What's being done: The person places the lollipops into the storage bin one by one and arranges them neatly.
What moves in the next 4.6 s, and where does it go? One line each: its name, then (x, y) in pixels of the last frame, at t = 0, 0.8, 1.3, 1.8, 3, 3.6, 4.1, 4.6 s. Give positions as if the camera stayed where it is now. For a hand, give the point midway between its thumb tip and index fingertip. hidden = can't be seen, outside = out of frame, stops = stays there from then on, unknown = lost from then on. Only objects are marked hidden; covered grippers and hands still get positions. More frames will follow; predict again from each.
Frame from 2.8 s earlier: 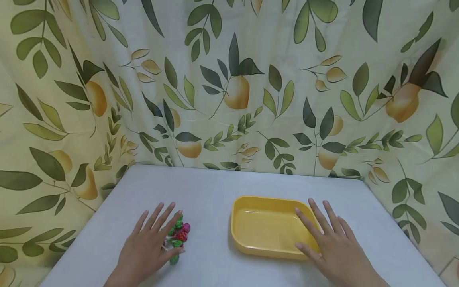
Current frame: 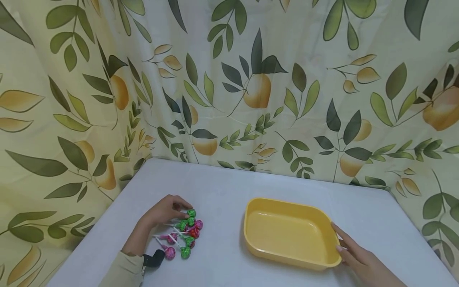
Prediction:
green lollipop: (191, 213) (194, 212) (194, 209) (207, 196) (245, 190) (267, 194) (288, 203) (301, 217)
left hand: (198, 212) (201, 212) (203, 210) (216, 198) (254, 191) (276, 195) (296, 207) (309, 220)

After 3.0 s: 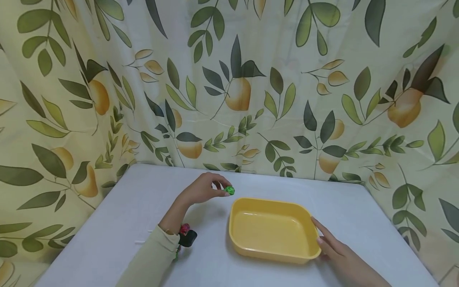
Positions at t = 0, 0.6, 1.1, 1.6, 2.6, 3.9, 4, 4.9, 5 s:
green lollipop: (229, 191) (251, 193) (270, 201) (283, 213) (290, 218) (289, 222) stops
left hand: (238, 191) (259, 194) (278, 204) (290, 216) (298, 220) (296, 222) (296, 222) (285, 214) (284, 212)

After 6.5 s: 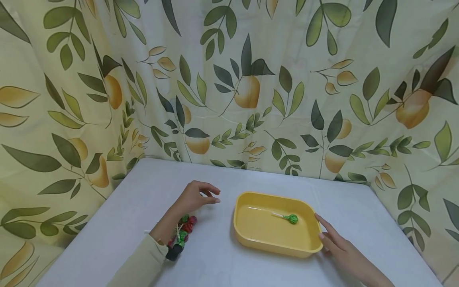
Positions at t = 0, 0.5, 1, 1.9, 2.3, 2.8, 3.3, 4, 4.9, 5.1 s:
green lollipop: (185, 218) (185, 218) (185, 218) (185, 217) (185, 218) (184, 218) (183, 210) (190, 193) (206, 190) (208, 189)
left hand: (228, 197) (210, 204) (197, 209) (194, 216) (194, 217) (194, 218) (193, 211) (200, 196) (216, 193) (218, 193)

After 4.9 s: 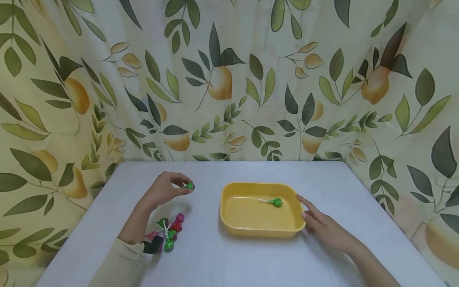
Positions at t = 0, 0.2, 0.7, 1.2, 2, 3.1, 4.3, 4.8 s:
green lollipop: (190, 186) (192, 185) (200, 185) (211, 185) (231, 187) (256, 192) (278, 201) (281, 204)
left hand: (201, 188) (202, 188) (211, 187) (222, 186) (242, 189) (266, 195) (288, 203) (289, 206)

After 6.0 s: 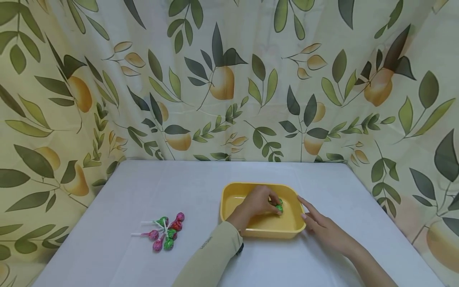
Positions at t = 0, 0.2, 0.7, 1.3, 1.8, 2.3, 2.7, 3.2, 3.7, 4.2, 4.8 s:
left hand: (289, 210) (290, 207) (286, 201) (267, 197) (239, 188) (212, 200) (193, 206) (176, 211) (173, 219) (173, 224) (169, 216)

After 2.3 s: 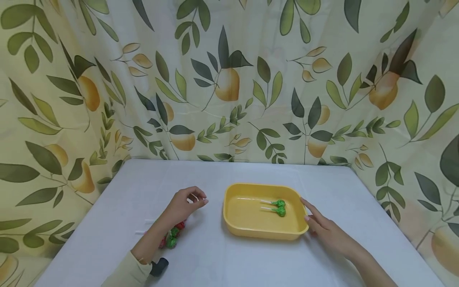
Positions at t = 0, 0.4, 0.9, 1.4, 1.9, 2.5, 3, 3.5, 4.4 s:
green lollipop: (167, 220) (167, 220) (167, 220) (167, 220) (165, 221) (162, 213) (162, 203) (174, 192) (212, 188)
left hand: (215, 200) (196, 206) (179, 210) (176, 218) (176, 223) (172, 215) (173, 204) (184, 194) (222, 190)

